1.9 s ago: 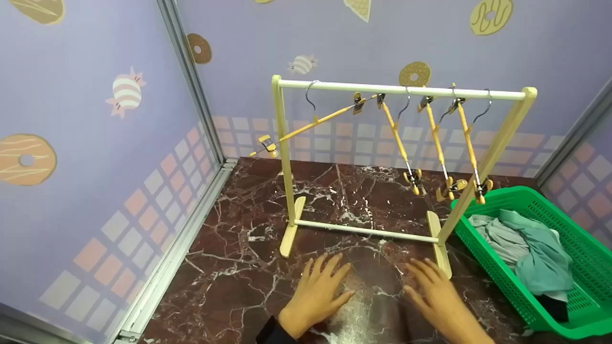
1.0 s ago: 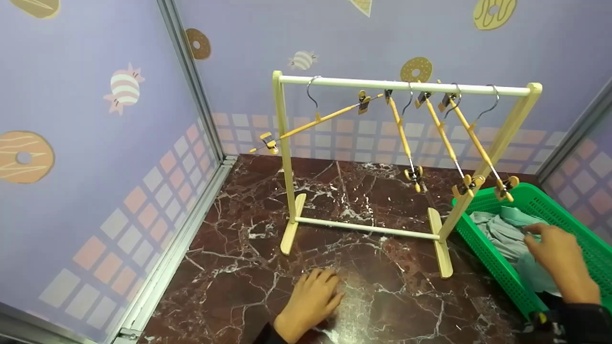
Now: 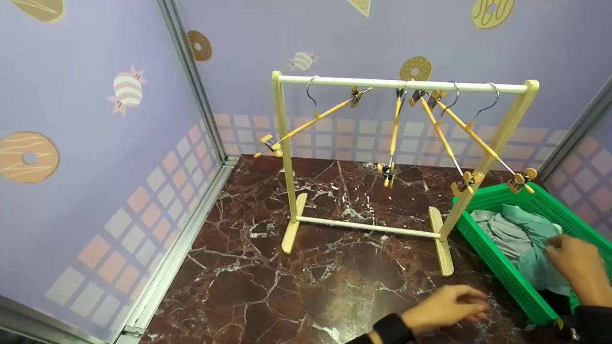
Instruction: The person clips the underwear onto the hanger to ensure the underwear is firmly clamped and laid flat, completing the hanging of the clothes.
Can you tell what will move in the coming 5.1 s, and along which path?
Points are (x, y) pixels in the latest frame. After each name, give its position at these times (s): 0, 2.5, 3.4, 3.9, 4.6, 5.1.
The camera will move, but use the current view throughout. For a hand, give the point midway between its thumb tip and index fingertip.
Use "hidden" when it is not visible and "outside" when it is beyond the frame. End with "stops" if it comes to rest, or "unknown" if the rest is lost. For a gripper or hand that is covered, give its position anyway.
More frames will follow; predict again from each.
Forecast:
teal underwear: (537, 250) (542, 250) (509, 214) (429, 228) (396, 256) (396, 261)
left hand: (483, 299) (533, 296) (532, 295) (531, 295) (184, 331) (184, 332)
right hand: (547, 243) (554, 225) (538, 173) (448, 196) (405, 224) (404, 232)

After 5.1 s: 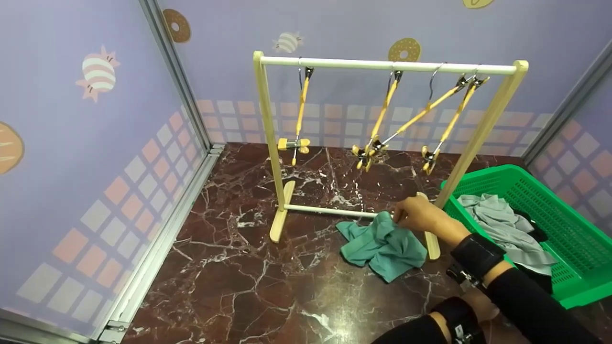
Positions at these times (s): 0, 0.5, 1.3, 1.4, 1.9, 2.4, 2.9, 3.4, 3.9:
teal underwear: (383, 247) (385, 245) (384, 244) (385, 244) (383, 245) (381, 249) (385, 244) (395, 240) (382, 260)
right hand: (392, 218) (402, 209) (411, 221) (409, 220) (395, 222) (394, 236) (412, 213) (395, 175) (371, 193)

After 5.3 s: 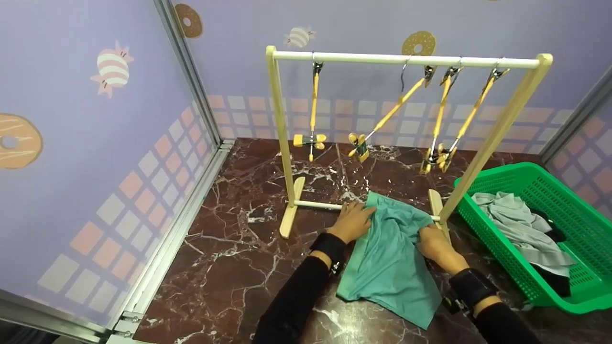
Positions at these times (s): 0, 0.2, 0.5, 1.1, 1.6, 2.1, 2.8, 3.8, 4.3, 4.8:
teal underwear: (392, 260) (391, 260) (393, 259) (392, 258) (390, 258) (388, 258) (389, 255) (391, 250) (391, 250) (389, 246)
left hand: (369, 209) (366, 210) (364, 212) (359, 224) (356, 251) (353, 259) unknown
right hand: (417, 238) (418, 231) (419, 210) (408, 218) (397, 252) (401, 240) (401, 249) (406, 256) (396, 214) (396, 206)

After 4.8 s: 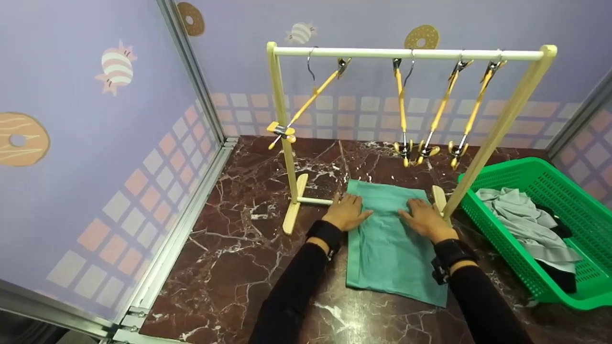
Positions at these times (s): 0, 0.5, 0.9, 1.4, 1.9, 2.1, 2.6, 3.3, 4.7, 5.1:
wooden clip hanger: (475, 109) (475, 109) (475, 109) (475, 109) (475, 109) (475, 109) (475, 109) (475, 110) (480, 131) (442, 195)
left hand: (363, 201) (363, 249) (359, 246) (314, 217) (271, 161) (279, 145) (289, 146) stops
right hand: (399, 202) (397, 241) (398, 244) (403, 232) (425, 207) (430, 202) (450, 178) (466, 113) (461, 146) (430, 199)

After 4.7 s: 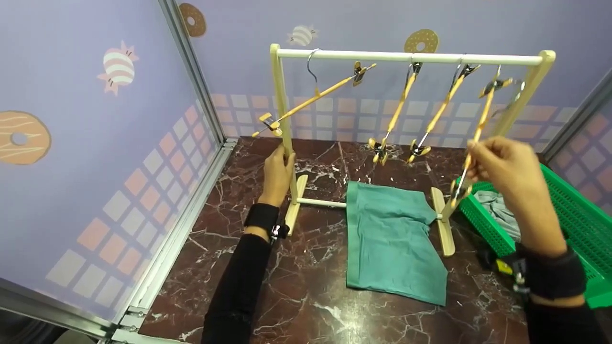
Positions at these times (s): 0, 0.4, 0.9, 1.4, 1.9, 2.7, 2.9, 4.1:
wooden clip hanger: (479, 134) (441, 196) (379, 228) (345, 228) (339, 226) stops
left hand: (290, 149) (290, 149) (290, 149) (290, 150) (290, 150) (287, 146) (286, 165) (332, 259)
right hand: (461, 148) (430, 200) (371, 235) (342, 233) (333, 230) (342, 229) (347, 238) (348, 277)

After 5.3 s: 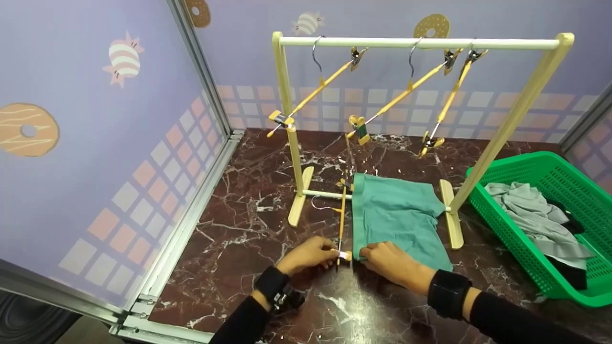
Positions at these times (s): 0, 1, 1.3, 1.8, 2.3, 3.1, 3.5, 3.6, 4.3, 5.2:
teal underwear: (399, 224) (398, 224) (397, 224) (397, 224) (396, 225) (394, 227) (393, 230) (393, 230) (387, 232) (384, 231)
left hand: (336, 252) (340, 248) (340, 246) (340, 247) (339, 247) (335, 251) (332, 246) (332, 242) (332, 192) (336, 182)
right hand: (360, 256) (361, 245) (362, 244) (360, 243) (359, 247) (355, 254) (366, 229) (369, 224) (368, 194) (374, 179)

